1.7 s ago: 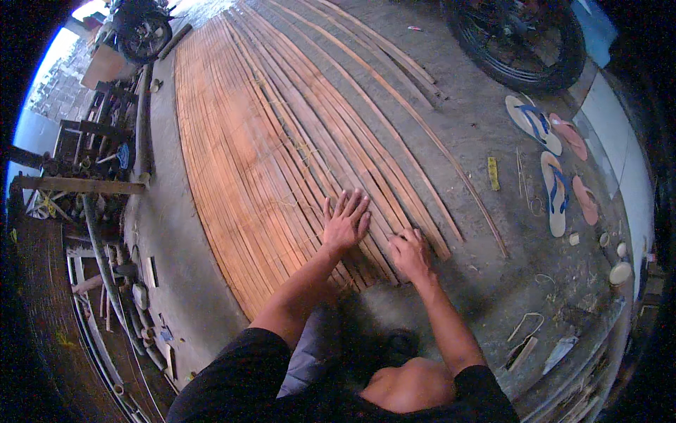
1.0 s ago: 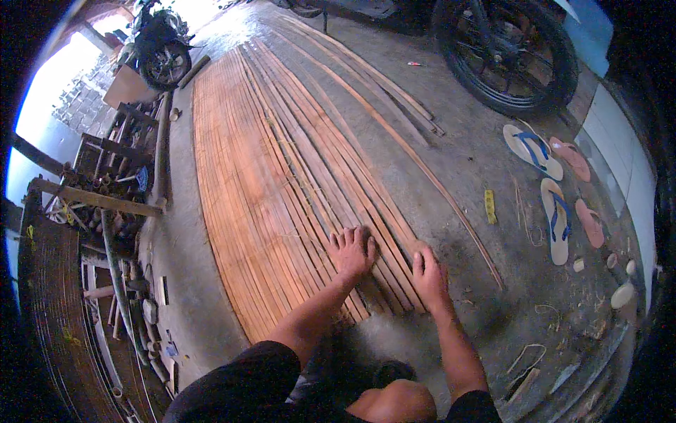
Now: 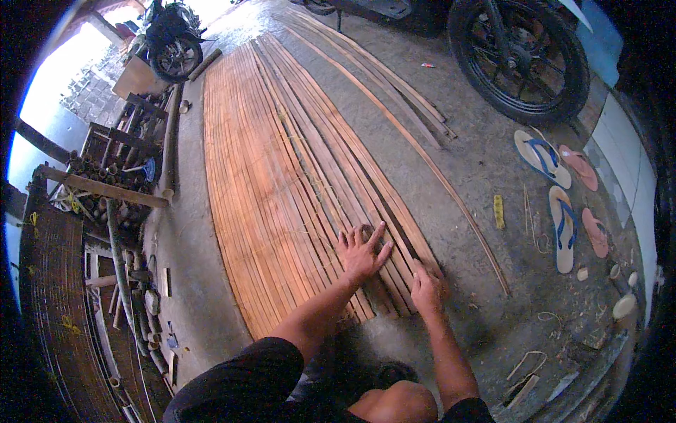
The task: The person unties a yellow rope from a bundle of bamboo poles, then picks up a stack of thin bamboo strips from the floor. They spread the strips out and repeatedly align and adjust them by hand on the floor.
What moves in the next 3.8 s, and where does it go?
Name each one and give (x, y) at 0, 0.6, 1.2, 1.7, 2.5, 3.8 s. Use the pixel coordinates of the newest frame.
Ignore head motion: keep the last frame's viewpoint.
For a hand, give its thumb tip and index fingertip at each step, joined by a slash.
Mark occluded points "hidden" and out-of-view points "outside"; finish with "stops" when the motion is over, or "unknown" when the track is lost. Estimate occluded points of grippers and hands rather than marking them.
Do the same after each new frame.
flat bamboo strip: (344, 157) (346, 163) (347, 166) (369, 182) (360, 175) (338, 167)
right hand: (415, 275)/(415, 260) (416, 278)/(416, 262) (416, 283)/(414, 270) (417, 280)/(416, 267) (421, 277)/(421, 264) (401, 277)/(409, 271)

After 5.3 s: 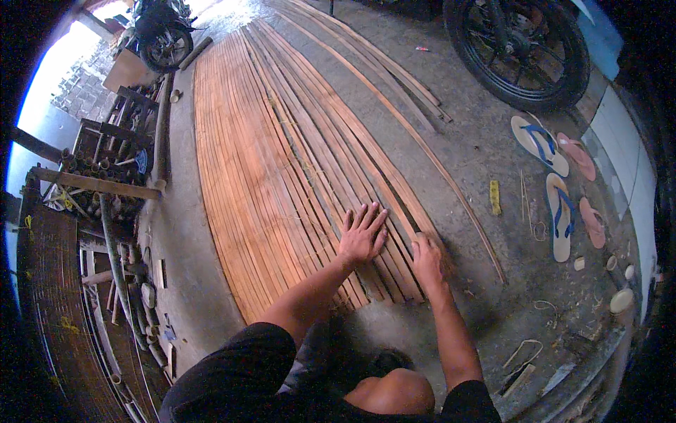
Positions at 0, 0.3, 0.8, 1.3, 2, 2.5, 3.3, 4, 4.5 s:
thin bamboo strip: (420, 141) (420, 141) (412, 134) (352, 117) (343, 129) (337, 123) (340, 132) (342, 138) (322, 142)
right hand: (413, 243)/(416, 238) (446, 231)/(452, 222) (474, 238)/(483, 233) (418, 240)/(425, 229) (413, 233)/(415, 222) (411, 232)/(413, 219) (409, 234)/(408, 225) (407, 236)/(406, 223) (396, 252)/(397, 241)

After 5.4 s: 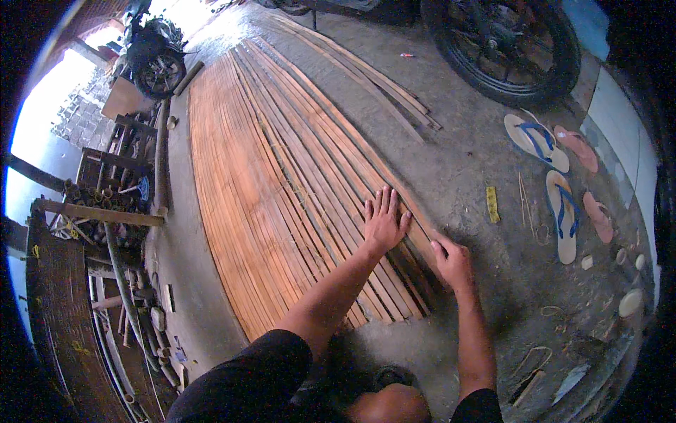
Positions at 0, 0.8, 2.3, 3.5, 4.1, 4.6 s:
narrow bamboo strip: (361, 148) (361, 151) (358, 150) (338, 141) stops
left hand: (408, 213)/(392, 190) (401, 217)/(387, 197) (328, 271)/(301, 252) (342, 284)/(301, 259) (346, 277)/(328, 247) (345, 276)/(335, 253)
right hand: (435, 243)/(436, 233) (428, 239)/(428, 228) (433, 239)/(441, 224) (360, 292)/(367, 284) (350, 284)/(356, 278) (351, 282)/(352, 265)

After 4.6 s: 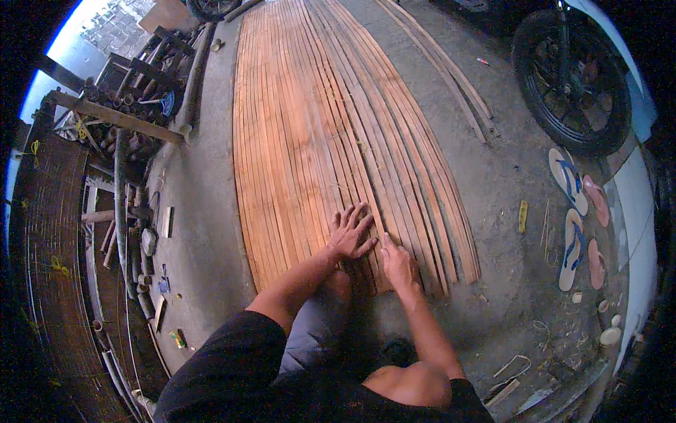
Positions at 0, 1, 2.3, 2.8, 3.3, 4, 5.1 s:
flat bamboo strip: (350, 132) (352, 166) hidden hidden hidden hidden hidden
flat bamboo strip: hidden (405, 170) (408, 170) (404, 165) (408, 162) (407, 159) (404, 153)
right hand: (381, 248)/(387, 231) (406, 294)/(418, 285) (438, 285)/(445, 282) (436, 276)/(437, 264) (437, 272)/(444, 260) (435, 263)/(439, 255) (447, 263)/(450, 255)

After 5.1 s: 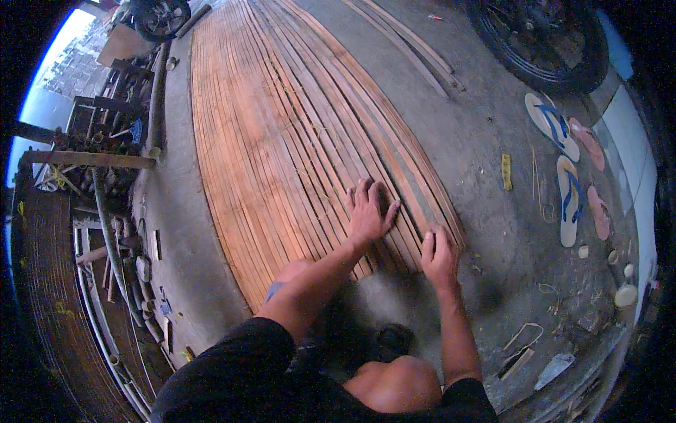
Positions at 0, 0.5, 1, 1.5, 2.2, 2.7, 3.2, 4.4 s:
flat bamboo strip: (359, 127) (346, 121) (350, 118) (357, 117) (363, 113) (351, 114) hidden hidden
flat bamboo strip: hidden hidden hidden hidden hidden (338, 117) (336, 114) (311, 114)
left hand: (396, 203)/(376, 181) (388, 209)/(377, 185) (403, 207)/(389, 180) (407, 199)/(381, 170) (405, 201)/(390, 172) (392, 198)/(377, 175) (379, 195)/(370, 176) (384, 196)/(357, 170)
right hand: (427, 236)/(429, 226) (408, 245)/(413, 238) (424, 235)/(428, 227) (429, 224)/(430, 212) (428, 224)/(432, 217) (406, 242)/(414, 233) (404, 231)/(410, 224) (380, 249)/(381, 232)

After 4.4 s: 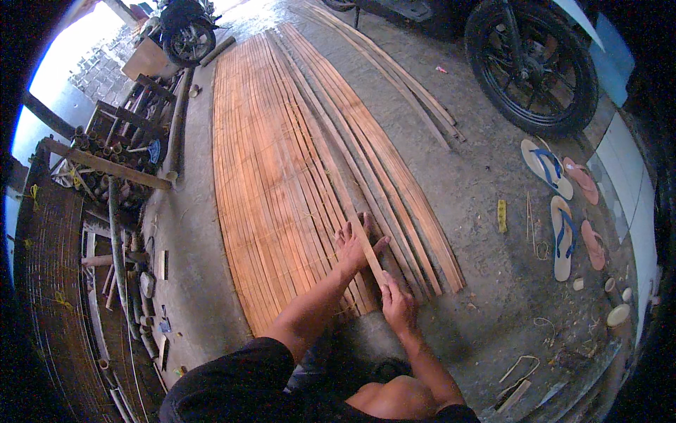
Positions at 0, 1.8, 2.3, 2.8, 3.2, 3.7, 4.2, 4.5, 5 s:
narrow bamboo strip: hidden (356, 164) (352, 162) (328, 160) (333, 163) stops
left hand: (388, 240)/(365, 215) (389, 249)/(383, 227) (398, 252)/(388, 224) (377, 246)/(369, 221) (365, 241)/(351, 221) (368, 241)/(357, 220) (361, 236)/(348, 220) (357, 232)/(344, 219) (352, 234)/(347, 220)
right hand: (383, 287)/(385, 272) (413, 270)/(420, 266) (404, 280)/(408, 280) (384, 278)/(386, 278) (377, 272)/(380, 272) (377, 269)/(378, 252) (383, 269)/(383, 257) (379, 281)/(383, 269) (377, 273)/(383, 263)

